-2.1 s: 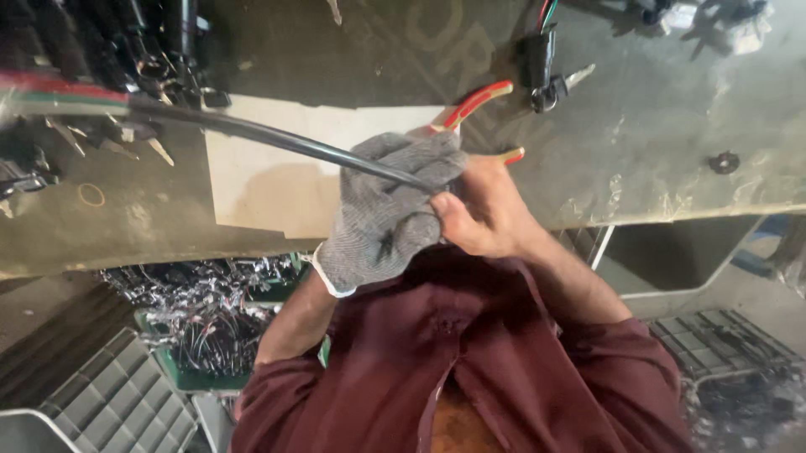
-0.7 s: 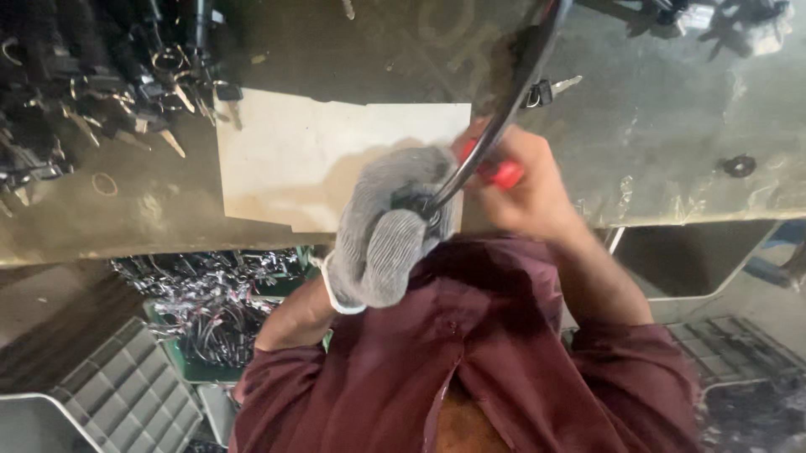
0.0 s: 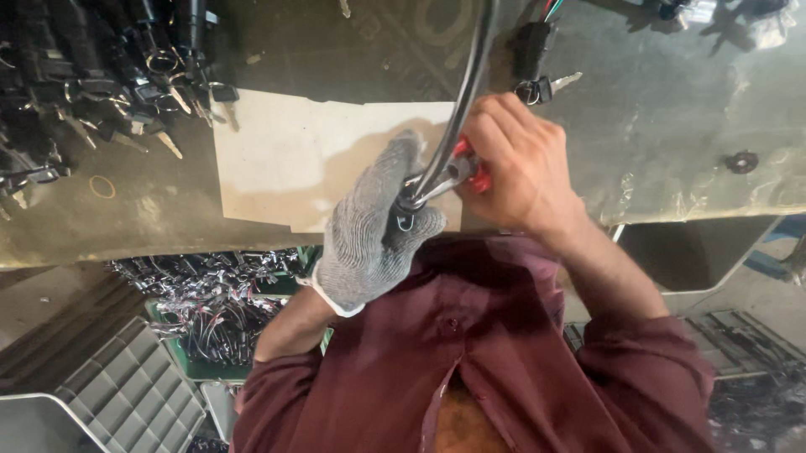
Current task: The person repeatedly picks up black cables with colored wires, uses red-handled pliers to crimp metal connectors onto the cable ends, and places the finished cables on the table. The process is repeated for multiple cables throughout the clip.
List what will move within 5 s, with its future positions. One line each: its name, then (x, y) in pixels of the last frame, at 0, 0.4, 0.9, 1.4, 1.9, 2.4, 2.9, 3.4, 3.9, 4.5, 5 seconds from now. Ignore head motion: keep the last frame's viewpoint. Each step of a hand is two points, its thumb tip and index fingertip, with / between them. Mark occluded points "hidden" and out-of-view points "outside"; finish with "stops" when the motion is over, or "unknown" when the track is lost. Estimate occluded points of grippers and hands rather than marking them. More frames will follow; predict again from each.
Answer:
red-handled needle-nose pliers: (463, 169) (469, 180) (471, 186) (461, 201) (447, 149) (470, 130) stops
black ignition switch with cable: (447, 145) (463, 143) (481, 139) (530, 187) (340, 178) hidden hidden hidden hidden hidden hidden
black ignition switch with cable: hidden hidden hidden hidden hidden hidden (494, 135) (407, 215) (399, 195) (574, 258) (377, 203)
left hand: (439, 219)/(404, 141) (426, 203)/(399, 163) (419, 200)/(403, 144) (456, 265)/(461, 177) (367, 170)/(337, 118) (398, 117)/(350, 35) (478, 245)/(476, 179) (422, 218)/(424, 179) (423, 217)/(438, 208) (483, 271)/(498, 254) (443, 187)/(433, 171)
right hand: (459, 162)/(471, 136) (459, 171)/(484, 158) (455, 184)/(476, 164) (439, 194)/(463, 170) (440, 164)/(462, 122) unknown

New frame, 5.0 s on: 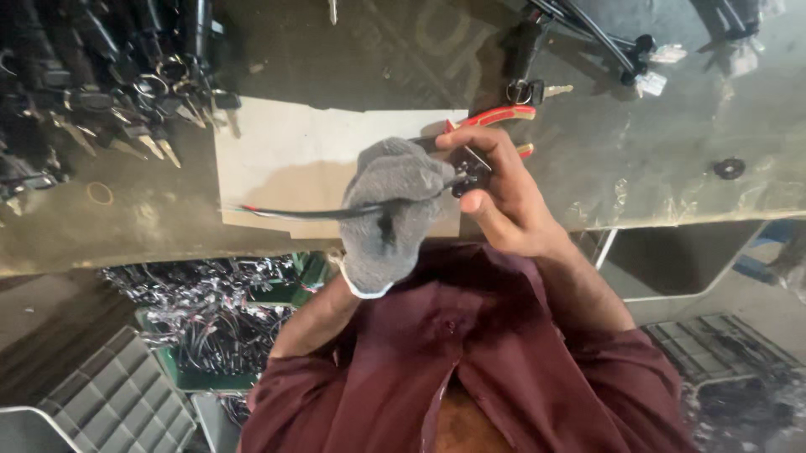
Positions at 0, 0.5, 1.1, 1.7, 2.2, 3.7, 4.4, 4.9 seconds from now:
red-handled needle-nose pliers: (466, 125) (466, 125) (466, 125) (466, 125) (466, 125) (453, 177) (452, 196) (449, 212)
black ignition switch with cable: (378, 209) (336, 195) (329, 175) (330, 165) (391, 133) (437, 152) (465, 145) (500, 194)
left hand: (441, 193)/(431, 179) (449, 201)/(414, 161) (438, 198)/(426, 155) (451, 200)/(462, 156) (437, 203)/(446, 188) (436, 223)/(398, 143) (430, 200)/(394, 155) (444, 275)/(448, 185)
right hand: (469, 196)/(459, 147) (451, 204)/(455, 156) (448, 202)/(445, 157) (453, 195)/(424, 172) (450, 209)/(426, 155) (441, 183)/(460, 150) (442, 202)/(462, 176) (430, 201)/(455, 180)

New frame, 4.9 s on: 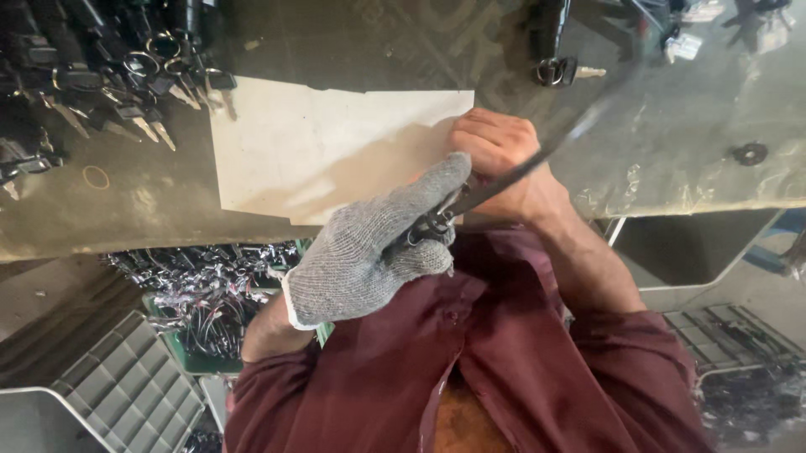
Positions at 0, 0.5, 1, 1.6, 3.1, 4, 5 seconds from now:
red-handled needle-nose pliers: (456, 196) (468, 118) (461, 117) stops
black ignition switch with cable: (510, 177) (171, 89) hidden hidden hidden hidden hidden
black ignition switch with cable: hidden hidden hidden (515, 116) (426, 91) (316, 189) (348, 236)
left hand: (449, 262)/(455, 168) (230, 108)/(121, 24) (429, 123)/(389, 39) (464, 218)/(463, 177) (437, 144)/(433, 128) (445, 196)/(420, 157) (443, 263)/(449, 227)
right hand: (436, 186)/(463, 163) (456, 128)/(506, 57) unknown

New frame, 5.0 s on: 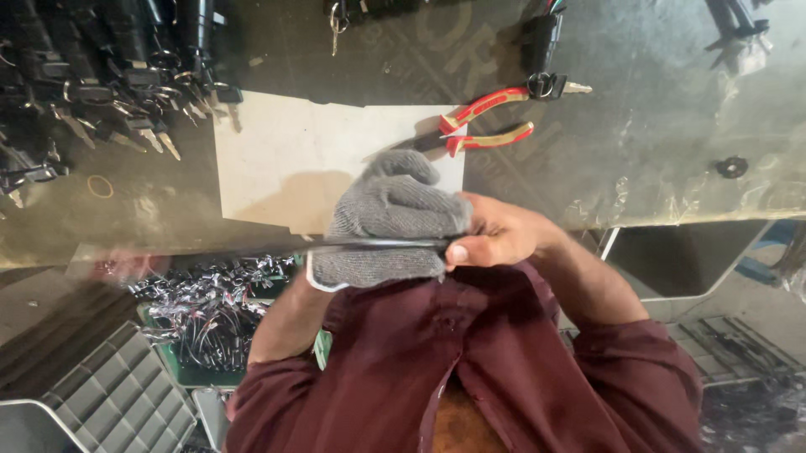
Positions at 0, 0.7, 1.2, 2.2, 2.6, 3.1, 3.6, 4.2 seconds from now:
red-handled needle-nose pliers: (458, 132) (458, 132) (510, 162) (459, 188) (457, 191) (454, 197) (446, 223) (458, 138)
black ignition switch with cable: (346, 244) (344, 113) (440, 138) (459, 146) (472, 141) (473, 142) (504, 198) (156, 86)
left hand: (438, 270)/(445, 235) (364, 164)/(377, 126) (413, 203)/(423, 160) (437, 212)/(392, 160) (416, 203)/(398, 154) (423, 193)/(385, 138) (441, 279)/(455, 188) (221, 85)/(133, 26)
right hand: (450, 247)/(427, 241) (429, 195)/(452, 110) (470, 171)/(464, 144) (443, 182)/(466, 162) (436, 198)/(463, 172) (444, 202)/(451, 175) (405, 200)/(448, 183) (457, 144)/(517, 69)

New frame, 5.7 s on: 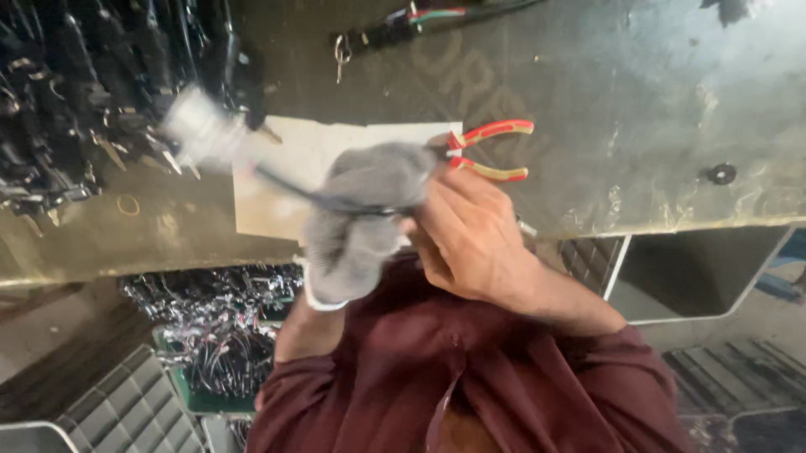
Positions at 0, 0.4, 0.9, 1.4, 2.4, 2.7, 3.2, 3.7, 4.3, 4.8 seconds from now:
black ignition switch with cable: (359, 208) (533, 289) (438, 151) (359, 203) (350, 176) (347, 166) (353, 172) (357, 171) (345, 180) (328, 215)
left hand: (391, 229)/(392, 191) (514, 313)/(522, 292) (409, 200)/(435, 217) (430, 208)/(416, 184) (432, 207)/(419, 170) (431, 194)/(402, 146) (425, 211)/(414, 156) (432, 212)/(407, 164) (401, 206)/(395, 174) (409, 222)/(390, 193)
right hand: (418, 221)/(412, 186) outside/(670, 276) (567, 133)/(536, 52) (449, 198)/(447, 160) (439, 204)/(439, 164) (438, 198)/(436, 159) (444, 220)/(434, 176) (446, 206)/(434, 195) (427, 211)/(413, 189) (435, 207)/(424, 172)

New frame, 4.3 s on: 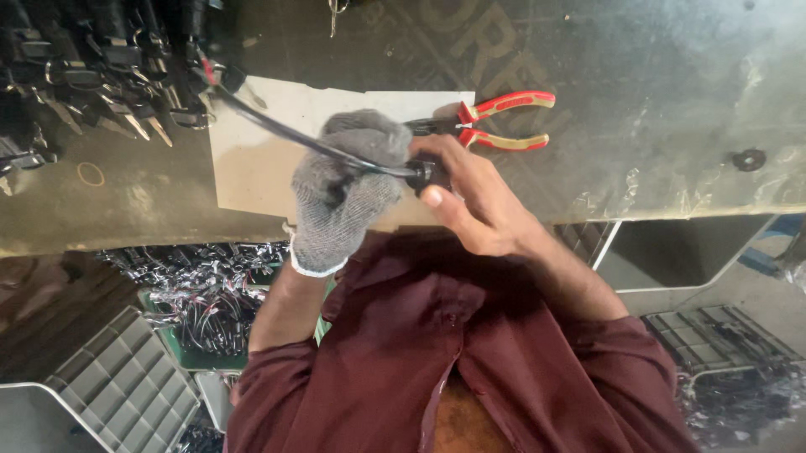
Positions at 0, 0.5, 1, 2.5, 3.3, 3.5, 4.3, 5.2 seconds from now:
red-handled needle-nose pliers: (472, 125) (472, 125) (472, 125) (472, 125) (472, 125) (472, 125) (509, 101) (475, 150)
black ignition switch with cable: (340, 155) (321, 195) (327, 183) (333, 181) (340, 179) (348, 162) (367, 117) (438, 148)
left hand: (402, 185)/(396, 147) (410, 200)/(390, 168) (421, 209)/(384, 142) (433, 204)/(414, 174) (441, 220)/(449, 180) (439, 228)/(453, 183) (385, 172)/(409, 132) (398, 222)/(389, 162)
right hand: (429, 188)/(414, 162) (437, 183)/(428, 146) (440, 185)/(430, 148) (438, 195)/(442, 157) (448, 207)/(429, 193) (446, 208)/(419, 187) (420, 216)/(460, 130) (463, 137)/(458, 111)

